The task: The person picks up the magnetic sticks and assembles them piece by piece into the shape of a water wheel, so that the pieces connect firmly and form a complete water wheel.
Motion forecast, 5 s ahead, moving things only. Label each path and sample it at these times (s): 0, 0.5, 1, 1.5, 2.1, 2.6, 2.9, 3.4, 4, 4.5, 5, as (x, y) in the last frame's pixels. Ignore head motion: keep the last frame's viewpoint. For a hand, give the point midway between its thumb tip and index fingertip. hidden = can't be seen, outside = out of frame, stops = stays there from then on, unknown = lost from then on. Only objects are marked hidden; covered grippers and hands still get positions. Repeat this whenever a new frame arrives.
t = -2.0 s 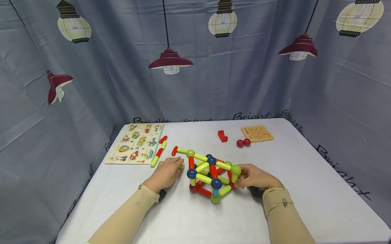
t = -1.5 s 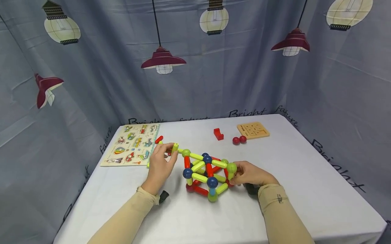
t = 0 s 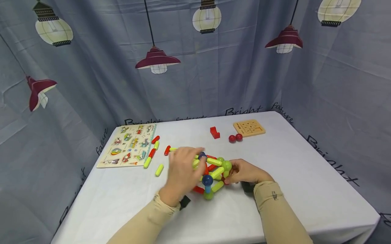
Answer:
magnetic stick and ball wheel structure: (206, 174) (203, 172) (203, 174) (203, 175) (203, 173) (201, 164) (200, 159) (200, 159) (199, 164) stops
lime green magnetic stick: (216, 173) (220, 168) (222, 168) (222, 169) (222, 169) (220, 168) (219, 167) (219, 171) (218, 181) stops
left hand: (203, 154) (185, 167) (188, 173) (189, 173) (189, 170) (187, 163) (186, 157) (185, 151) (186, 156) (183, 159) (167, 172)
right hand: (227, 177) (224, 170) (223, 172) (222, 170) (220, 168) (220, 159) (220, 154) (220, 148) (220, 153) (222, 155) (230, 149)

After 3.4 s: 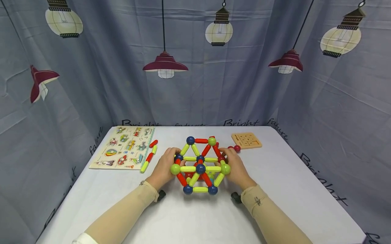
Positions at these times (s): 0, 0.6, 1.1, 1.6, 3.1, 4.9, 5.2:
lime green magnetic stick: (219, 180) (218, 190) stops
lime green magnetic stick: hidden hidden hidden (159, 175) (180, 178) stops
lime green magnetic stick: (145, 167) (145, 167) (145, 167) (145, 167) hidden hidden (196, 179)
left hand: (187, 157) (187, 163) (184, 166) (165, 177) unknown
right hand: (221, 157) (221, 162) (223, 164) (231, 158) (228, 162) stops

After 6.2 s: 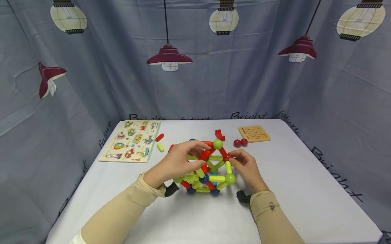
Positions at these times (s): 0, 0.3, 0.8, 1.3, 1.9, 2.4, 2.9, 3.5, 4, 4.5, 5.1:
red magnetic stick: (205, 156) (215, 169) (213, 173) stops
red magnetic stick: (170, 148) (170, 148) (170, 148) (170, 148) (172, 148) (179, 138) (215, 152) (228, 172) stops
left hand: (209, 156) (221, 170) (218, 174) (174, 136) (175, 149) (182, 141) (223, 158) (235, 175) (183, 142) (184, 155) (185, 155)
right hand: (233, 156) (233, 156) (233, 157) (233, 157) (233, 157) (232, 157) (233, 157) (233, 158) (233, 157) (251, 143) (247, 143)

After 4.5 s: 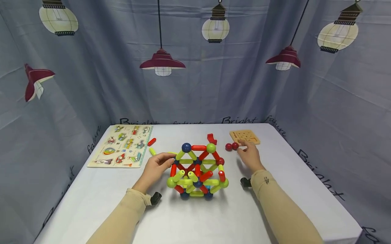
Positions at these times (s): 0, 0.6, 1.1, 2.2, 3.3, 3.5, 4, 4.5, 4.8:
red magnetic ball: (235, 146) (235, 146) (232, 146) (216, 172) stops
red magnetic ball: (229, 147) (229, 147) (229, 147) (229, 147) (200, 164) (191, 170) (186, 167) (187, 171) (187, 171)

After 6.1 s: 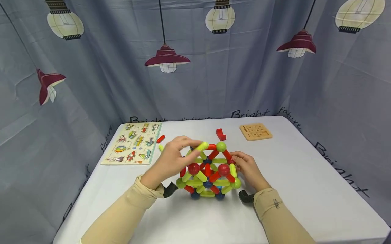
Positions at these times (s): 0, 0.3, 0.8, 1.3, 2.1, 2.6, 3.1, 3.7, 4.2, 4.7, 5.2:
lime green magnetic stick: (202, 147) (209, 166) (210, 170) stops
lime green magnetic stick: (161, 148) (161, 148) (161, 148) (161, 148) (174, 151) (193, 156) stops
red magnetic stick: (161, 139) (161, 139) (161, 139) (161, 139) (161, 139) (161, 139) (161, 139) (161, 137) (172, 150) (194, 135) (218, 159)
left hand: (203, 149) (215, 168) (220, 173) (169, 138) (180, 154) (199, 159) (181, 144) (168, 141) (176, 152) (199, 141) (223, 162)

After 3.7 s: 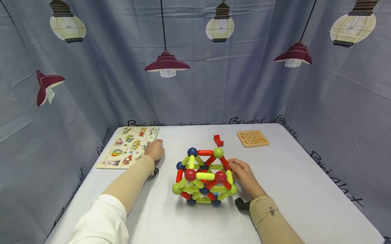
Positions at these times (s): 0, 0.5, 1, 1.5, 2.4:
red magnetic stick: (159, 141) (169, 154) (192, 140) (215, 164) (218, 163)
left hand: (165, 145) (173, 157) (197, 145) (220, 168) unknown

